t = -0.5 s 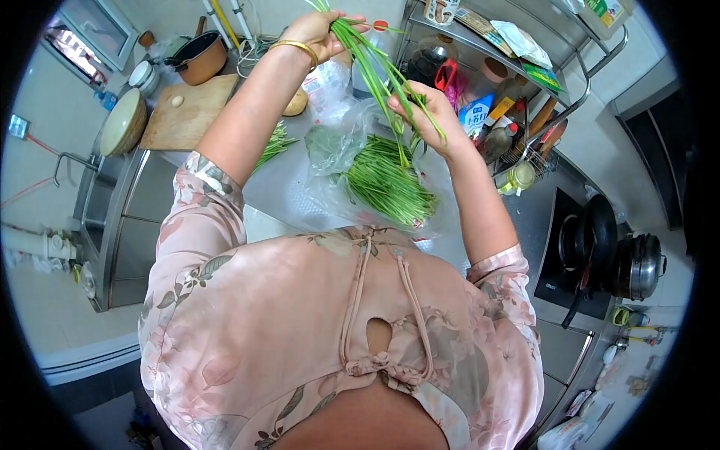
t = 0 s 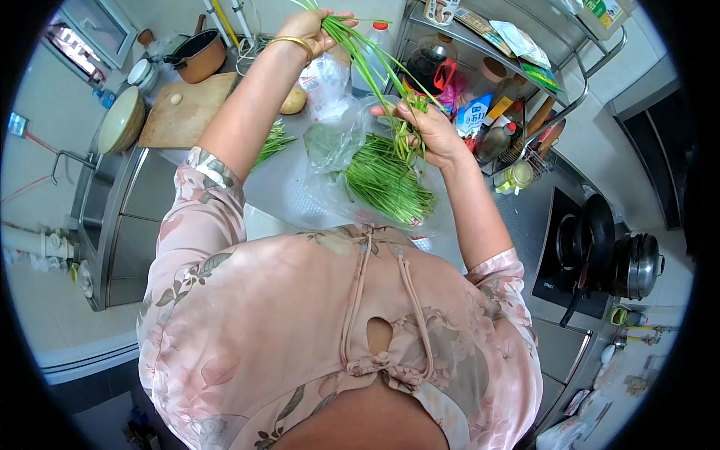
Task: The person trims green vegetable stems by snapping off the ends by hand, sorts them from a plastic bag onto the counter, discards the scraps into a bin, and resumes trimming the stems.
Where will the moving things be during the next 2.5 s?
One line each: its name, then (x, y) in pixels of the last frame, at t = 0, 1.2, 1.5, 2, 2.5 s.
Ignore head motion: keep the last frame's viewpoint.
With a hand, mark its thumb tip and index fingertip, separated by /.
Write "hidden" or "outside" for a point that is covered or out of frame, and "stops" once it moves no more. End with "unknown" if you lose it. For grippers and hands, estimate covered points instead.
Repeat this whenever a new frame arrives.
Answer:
small bunch of long green stems: (356, 46) (375, 51) (357, 51) (328, 59) (239, 73)
handful of green stem ends: (411, 118) (454, 147) (490, 117) (396, 102) (441, 134)
left hand: (325, 8)/(337, 13) (352, 20)/(363, 26) (334, 18)/(343, 22) (306, 25)/(313, 26) (245, 70)/(249, 71)
right hand: (401, 101)/(394, 107) (444, 127)/(444, 123) (471, 101)/(471, 102) (372, 103)/(374, 101) (437, 114)/(430, 123)

